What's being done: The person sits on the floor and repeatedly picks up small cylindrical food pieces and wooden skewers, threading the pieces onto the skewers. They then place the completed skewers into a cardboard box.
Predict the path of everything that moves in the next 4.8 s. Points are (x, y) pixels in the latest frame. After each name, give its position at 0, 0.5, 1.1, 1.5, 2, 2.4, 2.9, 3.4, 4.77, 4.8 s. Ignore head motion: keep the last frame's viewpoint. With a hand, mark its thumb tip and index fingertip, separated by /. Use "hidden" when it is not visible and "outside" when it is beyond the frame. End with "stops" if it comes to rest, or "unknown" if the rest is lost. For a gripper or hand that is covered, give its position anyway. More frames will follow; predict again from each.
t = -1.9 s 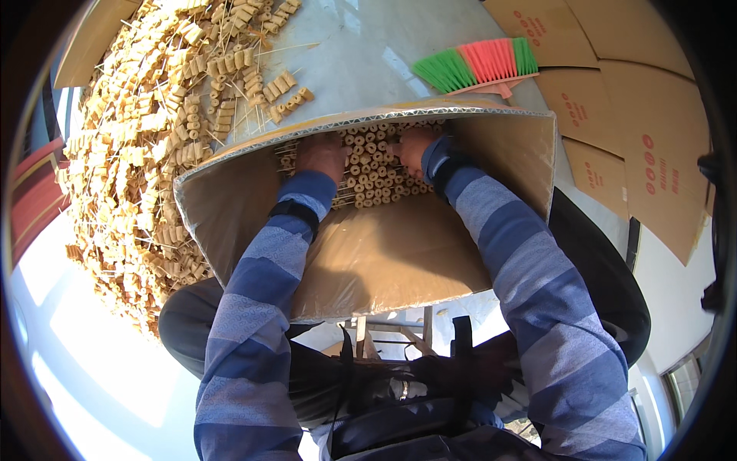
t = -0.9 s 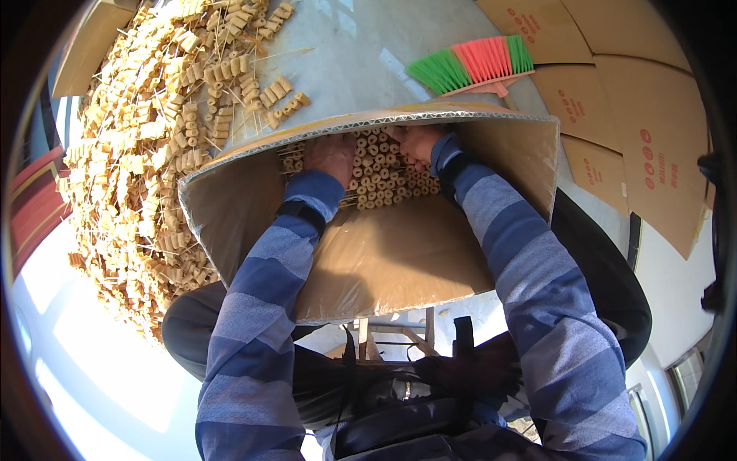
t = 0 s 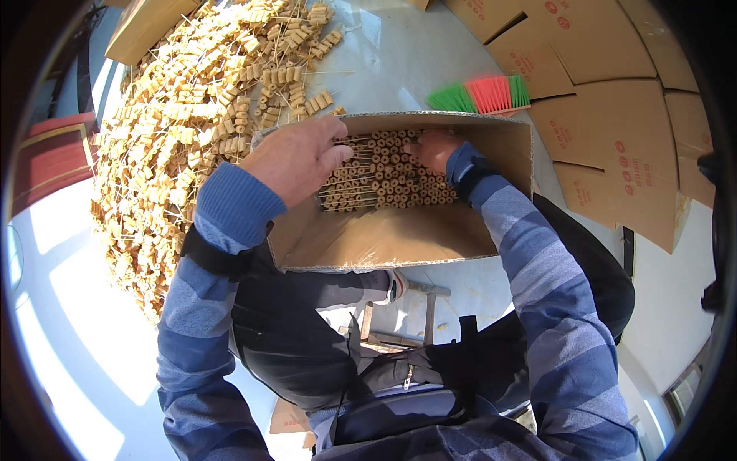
bunch of skewers with tan food rolls: hidden hidden hidden (237, 217) (252, 224) (256, 205) (226, 212) (116, 239) (222, 380) (225, 376)
left hand: (339, 151)/(333, 132) (208, 254)/(206, 250) (239, 231)/(233, 215) (236, 242)/(235, 241) (250, 233)/(248, 214) (246, 212)/(247, 207) (213, 221)/(215, 211) (114, 232)/(128, 233) (314, 375)/(366, 355) (331, 382)/(380, 361)
right hand: (407, 149)/(423, 150) (451, 257)/(450, 235) (469, 250)/(468, 230) (466, 250)/(465, 229) (461, 251)/(458, 230) (461, 254)/(458, 234) (450, 253)/(452, 232) (450, 265)/(450, 243) (516, 383)/(491, 364) (512, 375)/(486, 359)

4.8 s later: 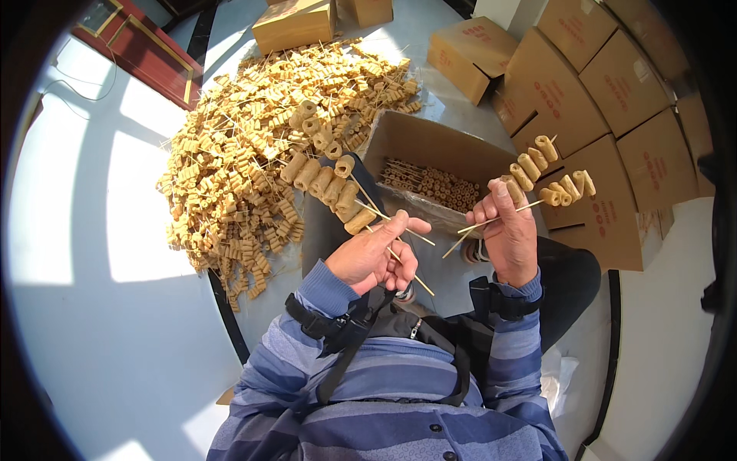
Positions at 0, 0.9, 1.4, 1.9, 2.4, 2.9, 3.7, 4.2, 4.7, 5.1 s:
bunch of skewers with tan food rolls: (328, 182) (411, 217) (447, 206) (420, 221) (414, 221) (412, 219) (413, 218) (406, 220) (399, 219) (384, 216)
left hand: (397, 210)/(422, 229) (426, 305)/(428, 317) (385, 241)/(387, 230) (358, 199)/(382, 181) (358, 199)/(397, 190) (360, 197)/(383, 198) (344, 196)/(370, 213) (333, 197)/(377, 205) (361, 204)/(396, 200) (329, 193)/(364, 181)
right hand: (503, 185)/(490, 191) (403, 277)/(388, 268) (434, 240)/(420, 249) (422, 262)/(388, 274) (415, 259)/(387, 271) (414, 255)/(392, 270) (414, 253)/(395, 270) (408, 256)/(391, 275) (399, 256)/(404, 300) (403, 259)/(388, 272)

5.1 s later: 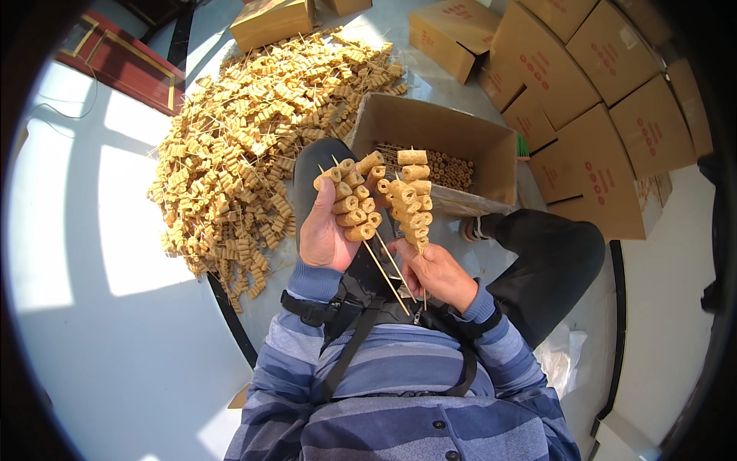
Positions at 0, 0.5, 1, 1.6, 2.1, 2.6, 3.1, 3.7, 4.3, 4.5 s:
bunch of skewers with tan food rolls: (378, 198) (373, 204) (364, 199) (377, 202) (378, 200) (376, 202) (371, 201) (363, 203) stops
left hand: (319, 179)/(354, 164) (321, 180)/(362, 170) (308, 178)/(349, 175) (329, 186)/(371, 173) (335, 187)/(377, 171) (346, 190)/(382, 174) (331, 191)/(361, 171) (327, 197)/(361, 164) (334, 194)/(376, 163) (330, 194)/(377, 167)
right hand: (401, 241)/(387, 257) (392, 253)/(376, 271) (410, 239)/(408, 244) (411, 229)/(405, 236) (406, 231)/(394, 236) (402, 235)/(394, 251) (418, 223)/(400, 233) (413, 231)/(408, 244) (409, 239)/(410, 256) (405, 245)/(405, 254)

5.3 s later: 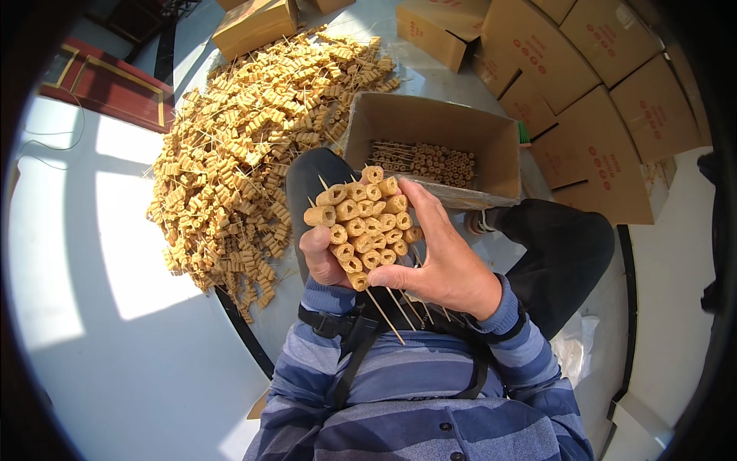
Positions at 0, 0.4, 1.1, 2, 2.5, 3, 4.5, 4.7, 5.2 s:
bunch of skewers with tan food rolls: (365, 225) (341, 211) (361, 158) (385, 172) (382, 179) (383, 175) (372, 161) stops
bunch of skewers with tan food rolls: hidden hidden hidden hidden hidden hidden (315, 174) (300, 174) (221, 156)
left hand: (320, 227)/(370, 176) (310, 231)/(343, 179) (308, 158)/(361, 137) (269, 134)/(275, 132) (264, 143)/(279, 136) (249, 187)/(252, 184) (325, 183)/(319, 185) (306, 185)/(306, 188) (219, 159)/(223, 174)
right hand: (372, 280)/(406, 176) (338, 260)/(379, 174) (357, 190)/(383, 140) (399, 194)/(394, 168) (388, 199)/(386, 170) (394, 183)/(396, 156) (466, 193)/(464, 179) (464, 191)/(461, 177) (438, 186)/(436, 176)

